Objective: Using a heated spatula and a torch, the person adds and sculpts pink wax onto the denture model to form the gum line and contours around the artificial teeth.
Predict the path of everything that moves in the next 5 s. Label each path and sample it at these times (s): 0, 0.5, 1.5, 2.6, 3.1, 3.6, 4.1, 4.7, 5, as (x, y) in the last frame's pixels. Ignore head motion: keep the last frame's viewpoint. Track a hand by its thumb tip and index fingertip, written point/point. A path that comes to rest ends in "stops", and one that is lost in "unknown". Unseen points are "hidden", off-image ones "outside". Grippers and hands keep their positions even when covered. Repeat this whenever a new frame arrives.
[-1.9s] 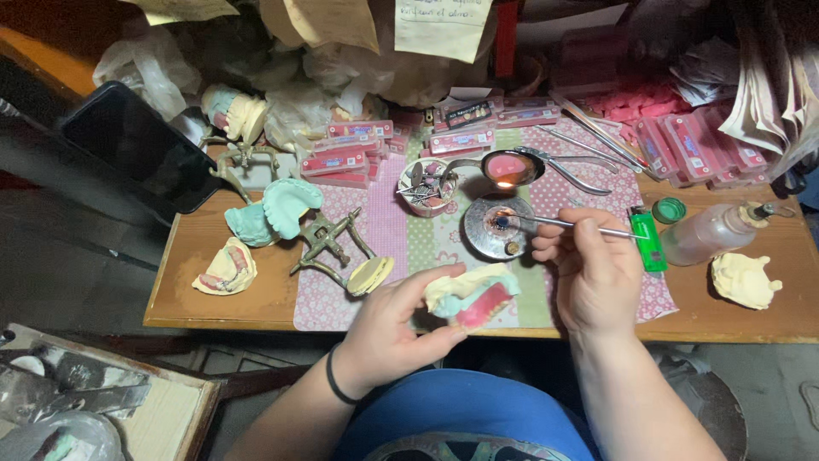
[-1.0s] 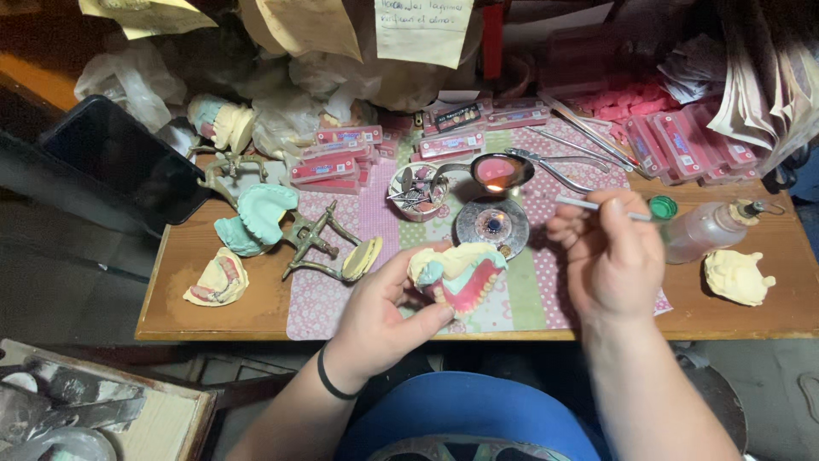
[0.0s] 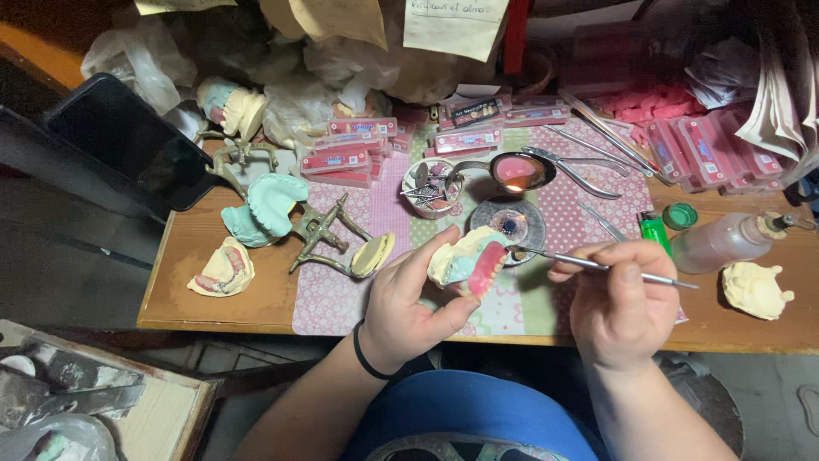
thin metal wax spatula: (601, 266) (586, 297) (613, 194) (590, 275) (646, 198) (616, 187) (592, 249) (599, 259) (611, 187)
right hand: (622, 265)/(600, 261) (587, 303)/(578, 287) (626, 182)/(605, 182) (589, 279)/(572, 264) (658, 186)/(639, 187) (634, 175)/(607, 177) (601, 239)/(581, 241) (594, 259)/(578, 254) (627, 174)/(599, 176)

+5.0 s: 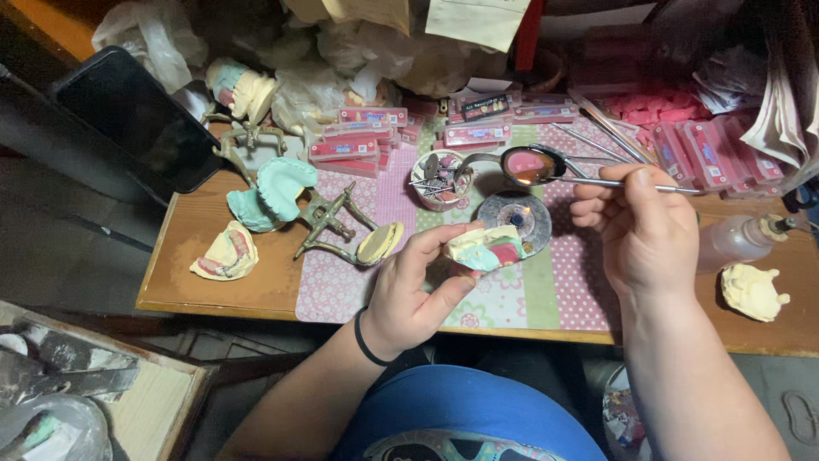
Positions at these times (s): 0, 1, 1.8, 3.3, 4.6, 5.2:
thin metal wax spatula: (619, 184) (572, 270) (616, 192) (611, 262) (578, 277) (641, 200)
left hand: (470, 278)/(460, 229) (474, 278)/(464, 224) (476, 279)/(466, 226) (479, 278)/(470, 224) (476, 282)/(446, 233) (478, 278)/(448, 193)
right hand: (637, 171)/(608, 173) (551, 263)/(537, 256) (633, 181)/(610, 182) (602, 263)/(581, 260) (586, 275)/(562, 269) (664, 188)/(626, 184)

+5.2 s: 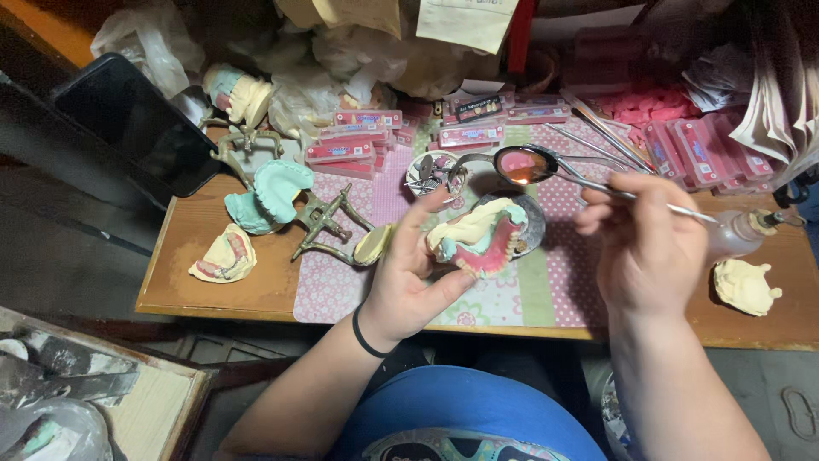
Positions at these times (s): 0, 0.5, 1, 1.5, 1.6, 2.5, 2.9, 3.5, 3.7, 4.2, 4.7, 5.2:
plaster denture model with pink wax gums and teeth: (477, 238) (469, 236) (462, 236) (458, 244) (457, 244) (457, 252) (457, 253) (457, 239) (458, 235) stops
thin metal wax spatula: (631, 197) (610, 190) (568, 253) (562, 259) (564, 263) (600, 205) (553, 264) (609, 184) (603, 183) (564, 249) (549, 274) (608, 186)
left hand: (472, 276)/(442, 192) (475, 279)/(452, 212) (477, 271)/(452, 198) (477, 280)/(449, 208) (478, 283)/(442, 196) (489, 282)/(448, 215) (493, 277)/(449, 219) (492, 270)/(441, 197) (496, 266)/(438, 186) (498, 258)/(448, 186) (494, 252)/(449, 189) (492, 254)/(444, 191)
right hand: (653, 184)/(616, 182) (632, 179)/(600, 176) (571, 249)/(545, 244) (558, 256)/(533, 251) (566, 259)/(541, 256) (628, 194)/(602, 197) (539, 264)/(524, 254) (625, 172)/(601, 172) (618, 172)/(594, 173) (562, 246)/(540, 241) (535, 279)/(518, 270) (627, 174)/(602, 176)

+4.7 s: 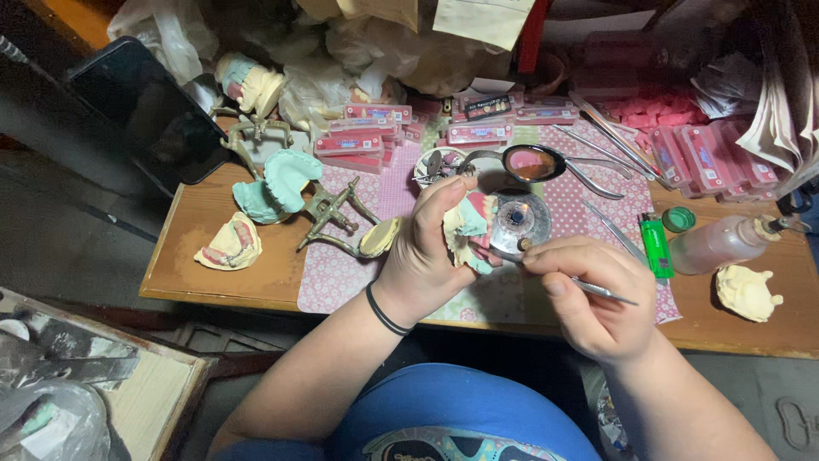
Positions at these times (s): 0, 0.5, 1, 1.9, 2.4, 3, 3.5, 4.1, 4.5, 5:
thin metal wax spatula: (558, 273) (618, 188) (590, 231) (573, 284) (575, 285) (623, 208) (640, 215) (631, 225) (617, 190) (629, 208)
left hand: (503, 250)/(461, 184) (499, 252)/(456, 187) (484, 249)/(464, 183) (475, 234)/(471, 175) (480, 235)/(468, 173) (502, 266)/(448, 174) (502, 278)/(441, 164) (499, 288)/(446, 160) (487, 268)/(441, 162) (472, 277)/(448, 168)
right hand: (544, 277)/(527, 268) (638, 177)/(613, 178) (610, 220)/(583, 221) (570, 285)/(552, 279) (569, 287)/(552, 279) (631, 199)/(618, 198) (666, 220)/(644, 209) (650, 220)/(625, 216) (632, 178)/(610, 179) (651, 195)/(622, 200)

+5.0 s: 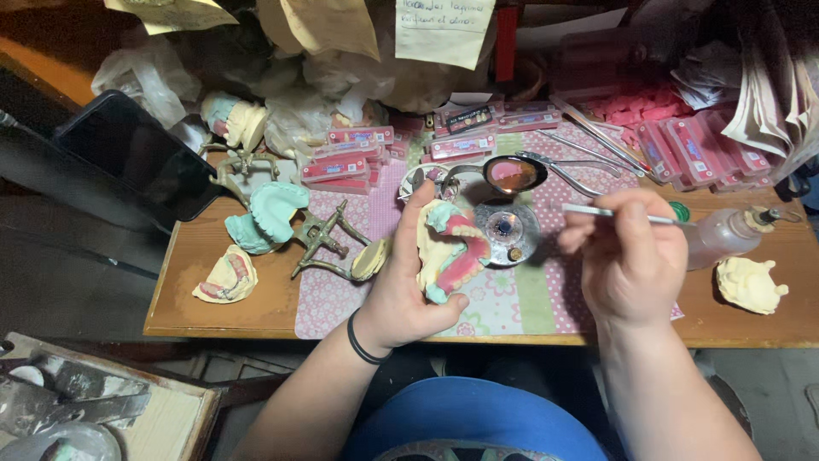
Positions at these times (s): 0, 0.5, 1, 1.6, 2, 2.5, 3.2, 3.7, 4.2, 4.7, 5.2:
thin metal wax spatula: (609, 214) (576, 274) (578, 286) (597, 197) (612, 227) (580, 282) (556, 325) (551, 324) (621, 218) (624, 217) (618, 240)
left hand: (459, 295)/(424, 190) (460, 298)/(431, 188) (460, 300)/(431, 187) (457, 297)/(428, 186) (458, 298)/(429, 189) (457, 300)/(432, 190) (457, 298)/(429, 190) (457, 296)/(429, 188) (456, 293)/(430, 186) (462, 292)/(432, 185) (452, 302)/(443, 198)
right hand: (629, 201)/(603, 205) (584, 272)/(561, 268) (585, 288)/(561, 279) (614, 183)/(592, 185) (626, 218)/(595, 216) (588, 283)/(563, 274) (555, 342)/(534, 318) (547, 342)/(526, 314) (638, 211)/(612, 206) (647, 222)/(620, 204) (632, 234)/(607, 229)

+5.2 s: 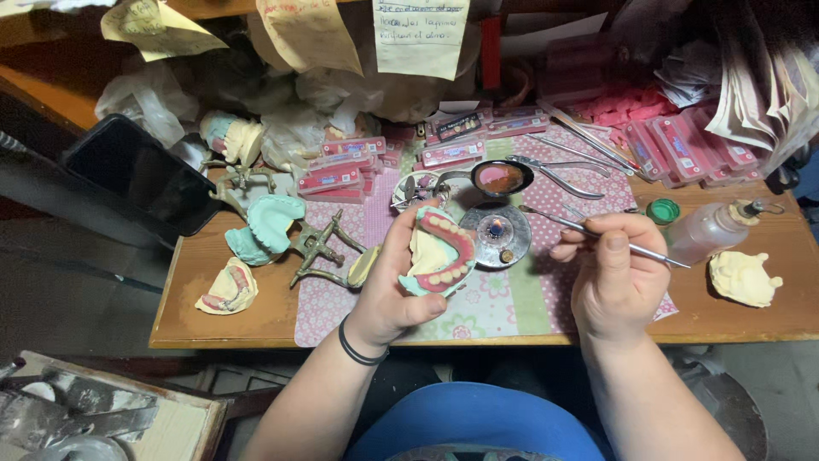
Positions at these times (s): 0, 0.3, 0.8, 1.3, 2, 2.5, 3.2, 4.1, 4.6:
plaster denture model with pink wax gums and teeth: (439, 251) (441, 252) (442, 255) (450, 266) (450, 261) (454, 268) (439, 274) (442, 278) (442, 282)
thin metal wax spatula: (604, 237) (601, 239) (596, 239) (592, 237) (589, 237) (588, 237) (592, 231) (560, 253) (549, 267)
left hand: (443, 303)/(432, 203) (430, 306)/(445, 212) (449, 329)/(425, 209) (471, 312)/(420, 209) (461, 314)/(420, 203) (462, 325)/(437, 208) (426, 330)/(443, 213) (412, 290)/(475, 248) (413, 293)/(477, 252)
right hand: (617, 231)/(593, 227) (610, 236)/(593, 228) (607, 235)/(592, 231) (608, 229)/(587, 229) (609, 226)/(584, 228) (609, 226)/(585, 229) (612, 222)/(588, 223) (573, 243)/(549, 247) (541, 267)/(526, 268)

